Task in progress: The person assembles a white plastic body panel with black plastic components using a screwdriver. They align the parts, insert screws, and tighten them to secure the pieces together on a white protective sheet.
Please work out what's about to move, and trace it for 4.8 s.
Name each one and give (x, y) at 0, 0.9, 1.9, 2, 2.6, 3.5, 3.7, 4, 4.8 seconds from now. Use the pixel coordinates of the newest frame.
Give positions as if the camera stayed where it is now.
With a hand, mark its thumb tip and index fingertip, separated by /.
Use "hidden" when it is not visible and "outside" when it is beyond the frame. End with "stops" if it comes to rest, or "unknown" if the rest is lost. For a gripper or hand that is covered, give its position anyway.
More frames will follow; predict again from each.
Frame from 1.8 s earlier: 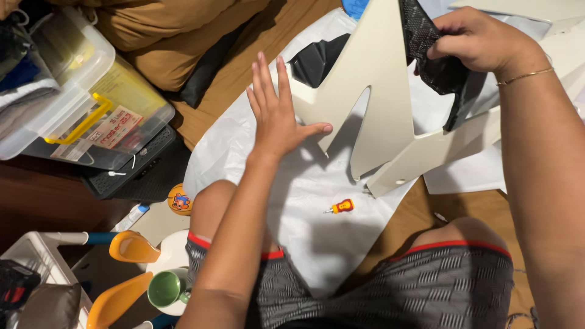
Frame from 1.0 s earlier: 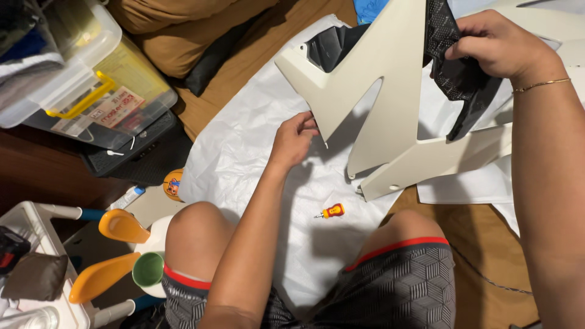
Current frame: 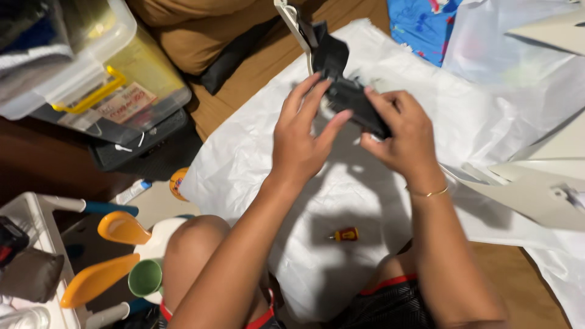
white plastic body panel with black trim: (370, 123) (387, 124) (382, 127) (382, 126) (376, 128) (385, 135) (383, 138) (384, 141) (393, 128)
left hand: (346, 112)/(327, 80) (301, 160)/(303, 155) (310, 166)/(315, 151) (309, 166)/(315, 151) (305, 165)/(311, 150) (308, 150)/(315, 153) (307, 153)/(314, 156) (305, 153)/(312, 152) (299, 147)/(309, 146)
right hand: (367, 133)/(366, 89) (345, 161)/(346, 156) (324, 156)/(322, 158) (323, 153)/(321, 155) (319, 156)/(316, 157) (333, 177)/(327, 182) (338, 176)/(333, 176) (338, 176)/(332, 178) (370, 178)/(366, 172)

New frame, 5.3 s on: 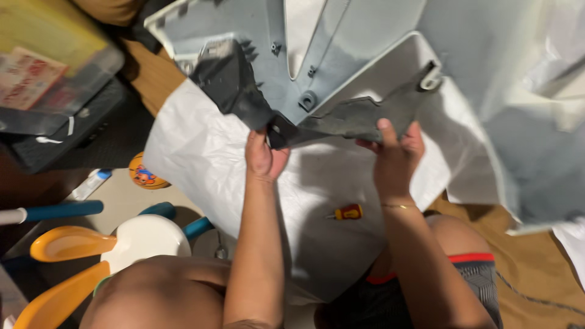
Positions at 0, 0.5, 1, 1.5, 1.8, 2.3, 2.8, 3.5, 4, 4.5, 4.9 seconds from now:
white plastic body panel with black trim: (416, 26) outside (384, 16) outside outside outside outside (324, 29) (323, 40) (315, 43) (312, 47)
stubby red and yellow screwdriver: (347, 213) (347, 213) (347, 213) (347, 213) (347, 213) (347, 213) (347, 213) (347, 213) (347, 213) (346, 206) (334, 119)
left hand: (262, 119)/(270, 108) (282, 113)/(298, 97) (301, 105)/(322, 94) (318, 101)/(324, 87) (312, 96)/(327, 92) (315, 114)/(322, 104) (300, 119)/(309, 110) (289, 128)/(287, 125) (285, 125)/(283, 123) (286, 127)/(289, 123) (291, 128)/(297, 127)
right hand: (384, 124)/(393, 124) (441, 112)/(446, 98) (423, 117)/(419, 111) (438, 104)/(430, 108) (441, 103)/(429, 113) (451, 105)/(442, 105) (401, 58)/(395, 58) (347, 86)/(342, 83) (347, 94)/(346, 100) (341, 216)/(331, 195) (329, 127)/(312, 113)

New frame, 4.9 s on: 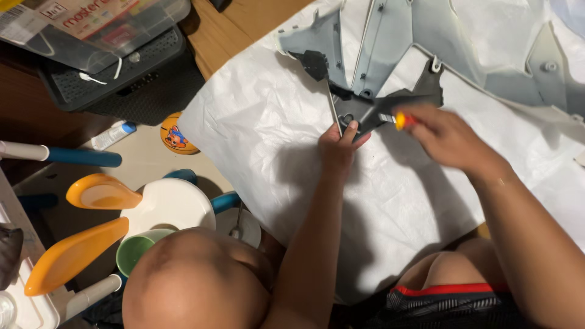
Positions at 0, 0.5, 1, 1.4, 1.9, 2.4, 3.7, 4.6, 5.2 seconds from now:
white plastic body panel with black trim: (407, 38) (412, 44) (395, 50) (393, 48) (401, 51) (396, 49) (397, 45) stops
stubby red and yellow screwdriver: (402, 121) (412, 123) (408, 119) (413, 121) (414, 129) (406, 131) (398, 132) (392, 136) (400, 131)
left hand: (354, 119)/(358, 120) (376, 141)/(380, 145) (379, 143)/(383, 144) (385, 144)/(388, 146) (399, 143)/(401, 143) (398, 143)/(398, 146) (392, 147)/(389, 142) (394, 146)/(389, 148) (394, 143)/(392, 144)
right hand: (412, 127)/(396, 107) (422, 127)/(413, 119) (418, 123)/(410, 116) (419, 120)/(415, 112) (417, 138)/(415, 122) (412, 142)/(412, 128) (401, 143)/(415, 123) (395, 143)/(409, 129) (394, 144)/(418, 129)

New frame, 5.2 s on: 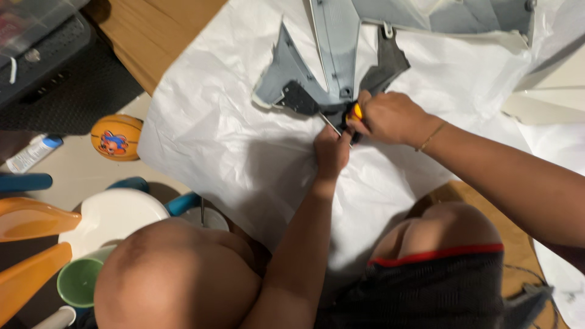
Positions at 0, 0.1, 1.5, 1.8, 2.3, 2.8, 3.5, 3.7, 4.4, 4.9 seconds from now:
stubby red and yellow screwdriver: (356, 112) (357, 109) (353, 115) (362, 116) (365, 102) (378, 112) (386, 105) (384, 107) (373, 121) (384, 114)
left hand: (352, 125)/(350, 125) (353, 126)/(350, 126) (354, 127)/(349, 132) (353, 128)/(352, 127) (356, 125)/(354, 124) (353, 120)/(354, 125) (369, 127)/(352, 109) (364, 124)/(351, 110) (354, 124)/(352, 108) (356, 123)/(351, 109)
right hand: (352, 126)/(372, 108) (354, 123)/(374, 104) (357, 127)/(368, 108) (369, 127)/(388, 107) (375, 110)/(365, 98) (384, 122)/(378, 102) (392, 115)/(384, 94) (393, 119)/(385, 96) (363, 95)/(362, 89) (373, 92)/(371, 90)

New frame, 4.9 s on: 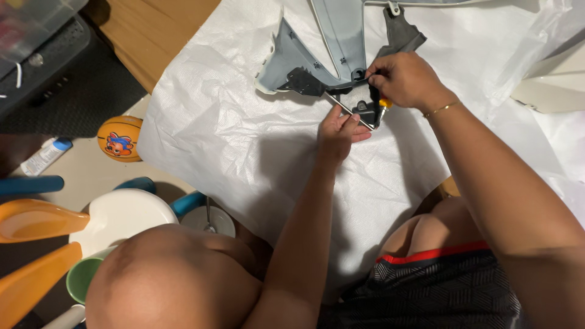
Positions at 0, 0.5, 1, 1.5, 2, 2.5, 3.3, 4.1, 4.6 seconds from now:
stubby red and yellow screwdriver: (385, 103) (392, 94) (403, 105) (384, 114) (386, 109) (382, 106) (380, 105) (380, 112) (399, 95)
left hand: (357, 114)/(352, 100) (349, 113)/(345, 99) (341, 106)/(353, 110) (337, 104)/(350, 111) (353, 94)/(347, 97) (381, 59)/(382, 58) (387, 74)/(384, 55) (334, 98)/(335, 96) (350, 111)/(353, 113)
right hand: (372, 81)/(371, 80) (378, 71)/(372, 69) (404, 72)/(411, 76) (378, 93)/(377, 103) (393, 85)/(388, 85) (385, 82)/(375, 79) (384, 82)/(372, 78) (380, 91)/(376, 99) (399, 77)/(391, 51)

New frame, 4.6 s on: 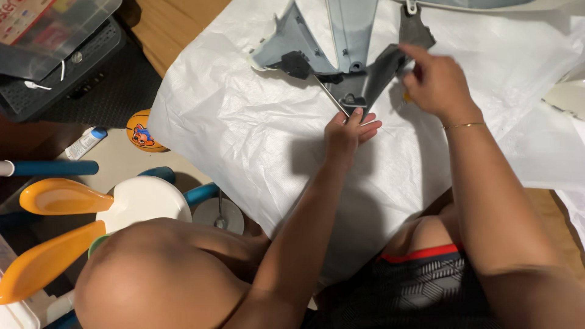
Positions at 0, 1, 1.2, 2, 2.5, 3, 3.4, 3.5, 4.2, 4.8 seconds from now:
stubby red and yellow screwdriver: (409, 95) (376, 83) (355, 78) (348, 75) (340, 89) (337, 85) (337, 93) (336, 95) (334, 102) (335, 96)
left hand: (358, 111)/(362, 113) (360, 101)/(360, 109) (357, 99)/(356, 107) (355, 99)/(357, 107) (352, 102)/(355, 97) (345, 99)/(352, 104) (347, 104)/(350, 112) (347, 106)/(350, 114) (344, 111)/(347, 120) (343, 111)/(347, 120)
right hand: (409, 76)/(401, 50) (372, 92)/(372, 72) (360, 85)/(349, 73) (353, 82)/(343, 72) (348, 94)/(336, 83) (339, 90)/(334, 76) (347, 91)/(344, 82) (342, 93)/(342, 84) (335, 107)/(343, 91) (335, 104)/(342, 89)

